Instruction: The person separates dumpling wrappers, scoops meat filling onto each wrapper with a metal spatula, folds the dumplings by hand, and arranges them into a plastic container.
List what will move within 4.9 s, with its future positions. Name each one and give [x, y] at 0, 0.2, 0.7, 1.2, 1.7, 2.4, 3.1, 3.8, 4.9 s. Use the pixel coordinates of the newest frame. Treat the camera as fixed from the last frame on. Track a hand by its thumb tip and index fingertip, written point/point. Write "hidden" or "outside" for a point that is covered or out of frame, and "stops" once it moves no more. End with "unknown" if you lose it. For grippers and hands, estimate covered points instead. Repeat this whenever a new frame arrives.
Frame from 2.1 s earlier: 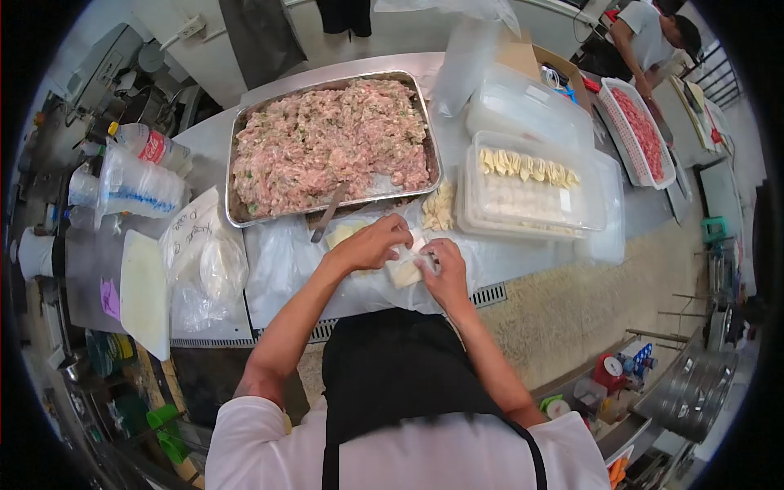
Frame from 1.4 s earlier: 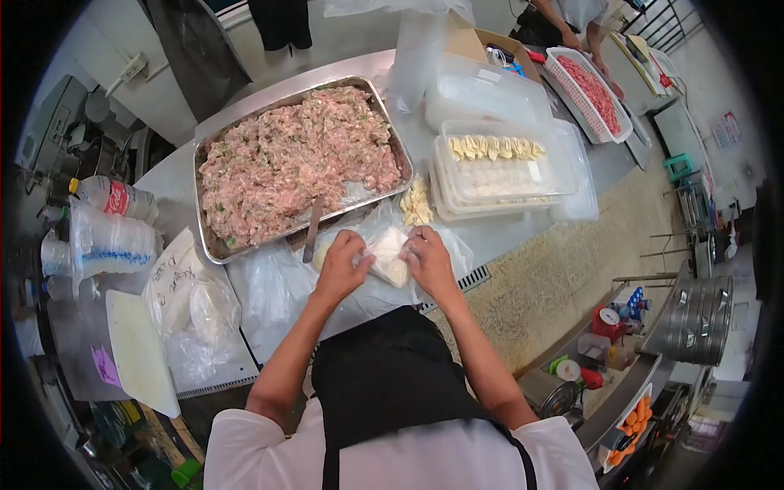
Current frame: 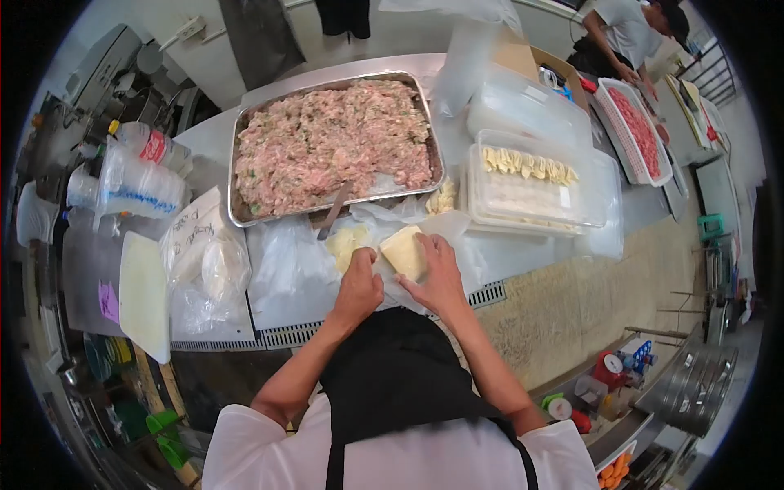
stack of square dumpling wrappers: [403, 252] [399, 249] [420, 237] [404, 247] [429, 343] [448, 366] [440, 356] [478, 360] [482, 366]
left hand: [374, 274]/[373, 256] [366, 285]/[370, 270] [383, 268]/[385, 255] [418, 265]/[394, 232] [424, 359]/[433, 302] [455, 401]/[464, 361] [439, 388]/[450, 358] [477, 370]/[491, 329] [464, 380]/[494, 362]
right hand: [409, 271]/[418, 236] [392, 271]/[400, 220] [416, 260]/[430, 211] [389, 265]/[432, 229] [486, 318]/[443, 283] [501, 354]/[473, 333] [482, 339]/[441, 317] [515, 375]/[484, 348] [501, 376]/[461, 365]

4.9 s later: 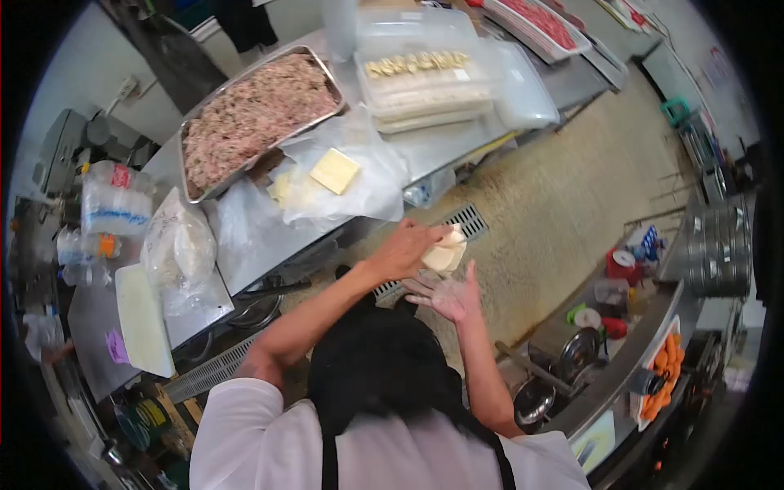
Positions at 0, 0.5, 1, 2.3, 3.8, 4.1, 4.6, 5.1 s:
stack of square dumpling wrappers: [445, 251] [423, 246] [429, 246] [444, 275] [343, 226] [329, 208] [292, 179] [329, 169]
left hand: [427, 267]/[446, 232] [434, 256]/[408, 208] [430, 253]/[414, 197] [418, 286]/[450, 243] [319, 214]/[322, 158] [301, 186]/[290, 158] [276, 164]/[257, 133] [319, 135]/[290, 114]
right hand: [472, 258]/[426, 262] [438, 251]/[457, 221] [478, 239]/[430, 224] [461, 255]/[433, 247] [351, 203]/[344, 178] [316, 198]/[334, 174] [354, 203]/[349, 191] [330, 140]/[331, 129]

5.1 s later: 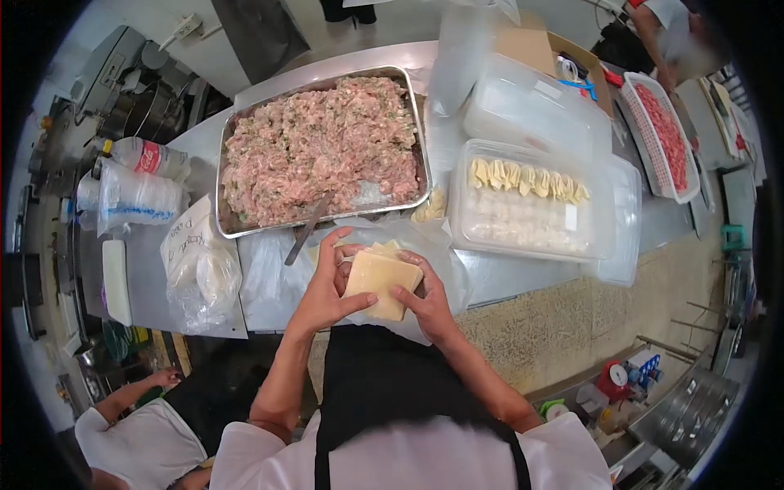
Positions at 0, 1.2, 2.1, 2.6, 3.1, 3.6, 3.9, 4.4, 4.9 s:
stack of square dumpling wrappers: [382, 284] [378, 260] stops
narrow metal spatula: [306, 232] [309, 200] [343, 216] [340, 190] [339, 207] [357, 225] [366, 230] [361, 250] [353, 189]
single pale yellow dumpling wrapper: hidden [361, 248] [417, 246] [421, 253] [419, 231] [411, 205] [408, 202] [396, 224] [412, 216]
left hand: [381, 292]/[353, 228] [287, 218]/[296, 203] [327, 242]/[326, 230] [322, 198]/[333, 190] [316, 219]/[328, 209] [324, 253]/[331, 239] [332, 260]/[338, 248] [325, 271]/[334, 264] [368, 247]/[357, 232]
right hand: [393, 288]/[399, 254] [375, 259]/[379, 258] [446, 247]/[430, 244] [438, 251]/[428, 224] [443, 220]/[423, 207] [432, 196]/[409, 185] [428, 195]/[408, 180] [385, 229]/[397, 202] [386, 206]/[382, 208]

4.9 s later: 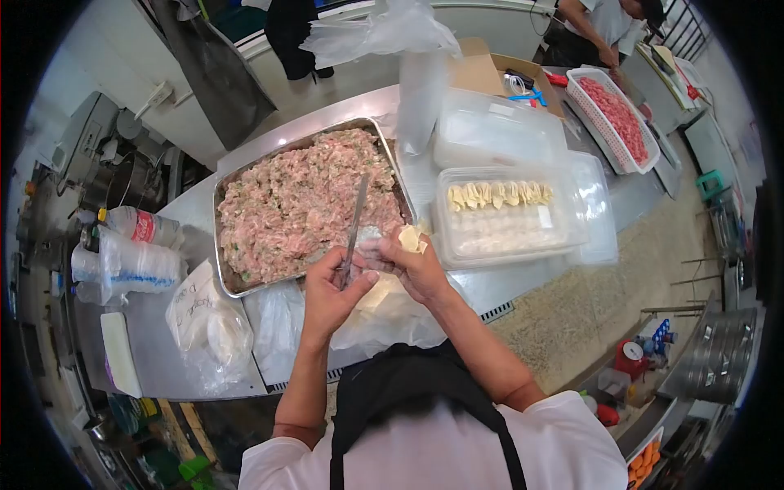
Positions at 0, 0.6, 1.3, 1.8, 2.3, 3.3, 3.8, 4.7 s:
narrow metal spatula: [354, 230] [447, 192] [524, 151] [435, 168] [351, 233] [308, 275] stops
single pale yellow dumpling wrapper: [412, 240] [606, 232] [576, 180] [556, 191] [549, 190] stops
left hand: [377, 276]/[366, 264] [425, 215]/[436, 188] [554, 175]/[552, 174] [497, 176]/[503, 170] [322, 272]/[329, 245] [290, 316]/[291, 287] [288, 319]/[288, 290] [295, 317]/[295, 291]
right hand: [386, 239]/[382, 242] [591, 209]/[579, 228] [564, 190]/[573, 170] [553, 193]/[557, 187] [555, 192]/[554, 182] [527, 202]/[505, 182] [499, 209]/[472, 190] [557, 192]/[555, 185]

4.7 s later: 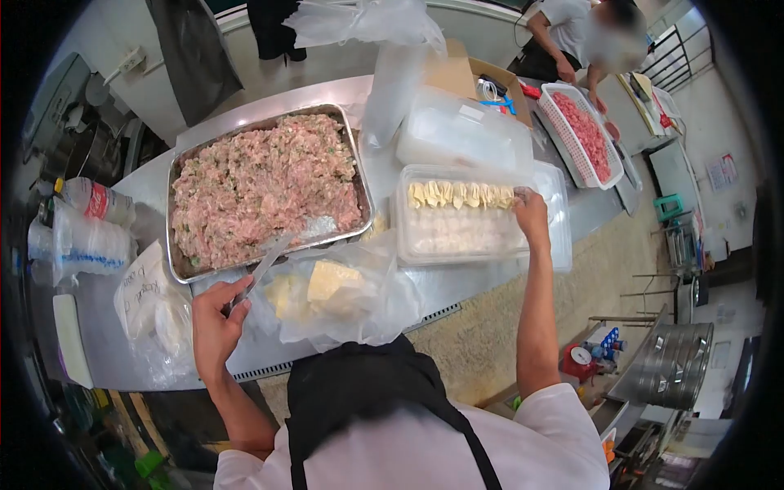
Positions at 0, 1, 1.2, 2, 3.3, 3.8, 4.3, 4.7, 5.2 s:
narrow metal spatula: [261, 268] [245, 298] [252, 294] [311, 232] [319, 241] [294, 264] [309, 234] [327, 268] [317, 262]
single pale yellow dumpling wrapper: hidden [333, 283] [324, 281] [382, 283] [361, 245] [374, 249] [382, 264] [372, 245] [356, 229]
left hand: [247, 308]/[248, 280] [241, 324]/[240, 304] [249, 319]/[247, 298] [300, 229]/[309, 222] [293, 264]/[308, 249] [280, 277]/[298, 259] [292, 240]/[308, 233] [295, 288]/[309, 277] [297, 288]/[304, 274]
right hand: [519, 198]/[517, 191] [395, 329]/[389, 325] [327, 304]/[323, 292] [390, 263]/[369, 259] [381, 227]/[357, 217] [391, 233]/[369, 224] [395, 250]/[373, 242] [387, 229]/[365, 220] [361, 264]/[361, 226]

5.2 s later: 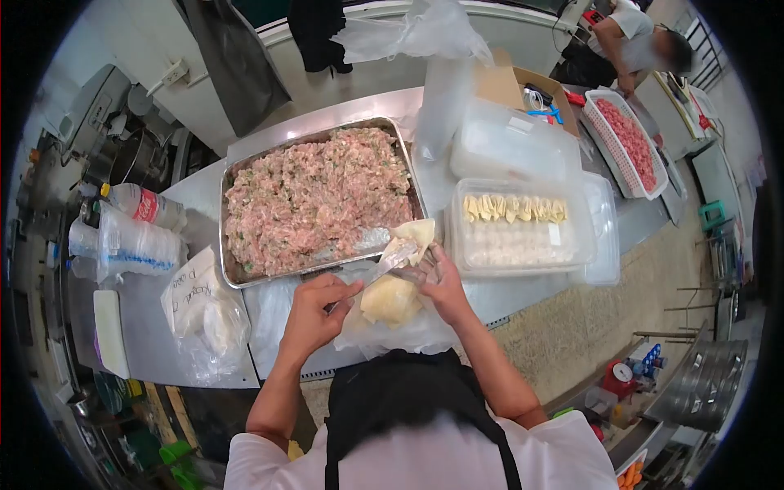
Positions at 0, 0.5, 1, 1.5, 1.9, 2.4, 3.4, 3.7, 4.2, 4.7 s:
narrow metal spatula: [374, 274] [345, 251] [366, 264] [358, 266] [359, 271] stops
single pale yellow dumpling wrapper: [412, 241] [485, 252] [569, 229] [588, 206] [571, 206] [570, 210] [567, 211] [571, 212] [565, 210] [552, 212]
left hand: [353, 298]/[361, 285] [317, 295]/[324, 269] [338, 306]/[343, 283] [330, 310]/[335, 286] [335, 313]/[342, 289] [338, 312]/[345, 289] [341, 312]/[349, 288] [337, 313]/[343, 289] stops
right hand: [416, 277]/[418, 239] [463, 243]/[461, 258] [585, 208]/[578, 216] [584, 199]/[583, 201] [572, 205]/[579, 193] [578, 208]/[577, 204] [575, 215]/[565, 202] [584, 212]/[578, 203] [573, 211]/[568, 203] [560, 215]/[548, 201]

